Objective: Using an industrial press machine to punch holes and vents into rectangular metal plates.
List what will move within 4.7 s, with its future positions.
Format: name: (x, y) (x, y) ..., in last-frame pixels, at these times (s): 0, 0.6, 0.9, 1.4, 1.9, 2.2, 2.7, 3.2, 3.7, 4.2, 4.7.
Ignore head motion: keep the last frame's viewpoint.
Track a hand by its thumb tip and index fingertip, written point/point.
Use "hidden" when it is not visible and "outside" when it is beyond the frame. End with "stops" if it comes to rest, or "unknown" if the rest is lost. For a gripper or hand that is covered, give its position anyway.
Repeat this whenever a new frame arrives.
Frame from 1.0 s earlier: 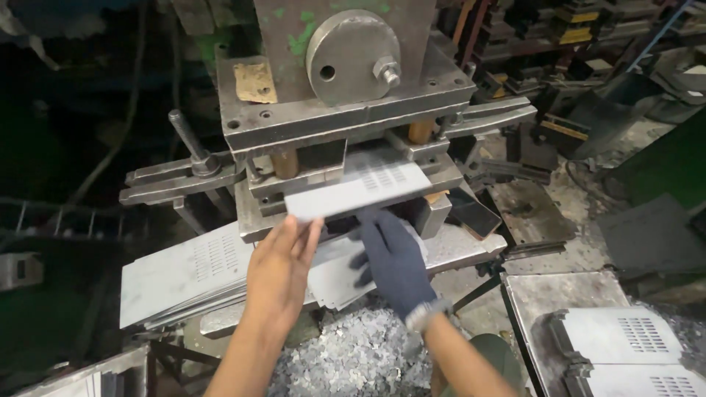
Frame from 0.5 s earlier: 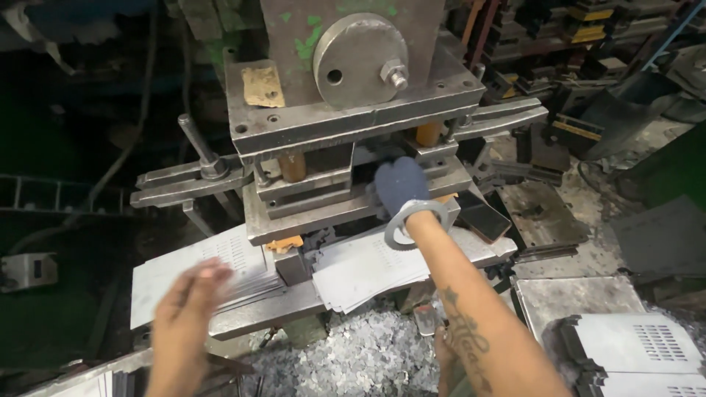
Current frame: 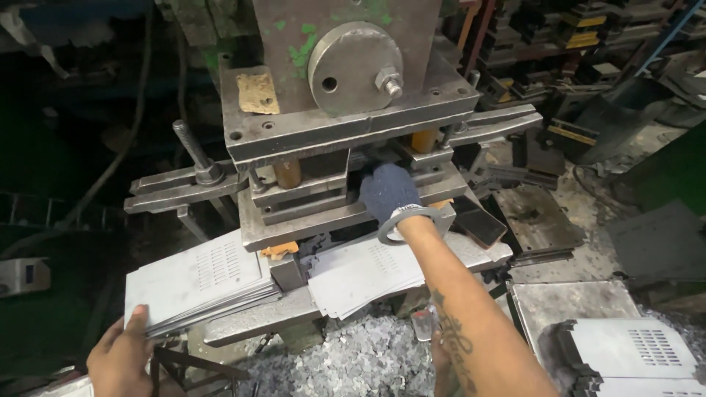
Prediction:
vented metal plate: hidden hidden (370, 166) (373, 267) (367, 270) (367, 270) (367, 270) (367, 270) (367, 270) (367, 270) hidden
vented metal plate: (193, 276) (185, 285) (183, 289) (185, 286) (258, 281) (362, 192) hidden hidden hidden (356, 192) (370, 267)
vented metal plate: hidden hidden hidden hidden (179, 292) (179, 292) (179, 292) (179, 292) (196, 278) (175, 291) (221, 263)
left hand: (141, 307)/(137, 316) (109, 332)/(126, 344) (114, 339)/(127, 352) (144, 350)/(142, 352) (165, 336)/(179, 336) (290, 232)/(309, 233) (237, 340)/(252, 340) (103, 350)/(140, 348) (126, 337)/(130, 342) (114, 350)/(125, 343) (145, 326)/(155, 327)
right hand: (368, 181)/(374, 188) (374, 167)/(366, 171) (384, 180)/(372, 194) (401, 272)/(389, 279) (374, 298)/(370, 309) (367, 226)/(361, 229) (377, 174)/(376, 188) (367, 182)/(373, 189) (369, 177)/(370, 183) (386, 195)/(379, 219) (402, 275)/(395, 299)

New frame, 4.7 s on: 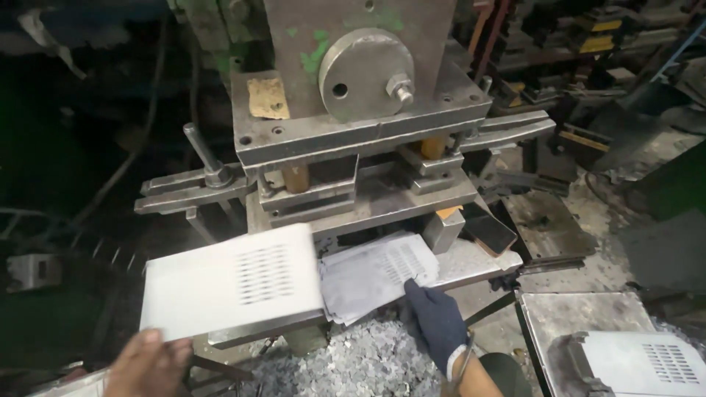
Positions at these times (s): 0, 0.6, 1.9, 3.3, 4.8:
vented metal plate: (232, 282) (382, 190) hidden (383, 262) (373, 280)
vented metal plate: hidden (214, 276) (203, 283) (172, 301) hidden
left hand: (153, 328)/(163, 329) (318, 235)/(331, 234) (136, 313)/(137, 323) (99, 341)/(110, 343) (168, 304)/(178, 303)
right hand: (409, 283)/(402, 307) (381, 215)/(375, 228) (376, 183)/(379, 194) (416, 283)/(406, 294) (388, 180)/(381, 170)

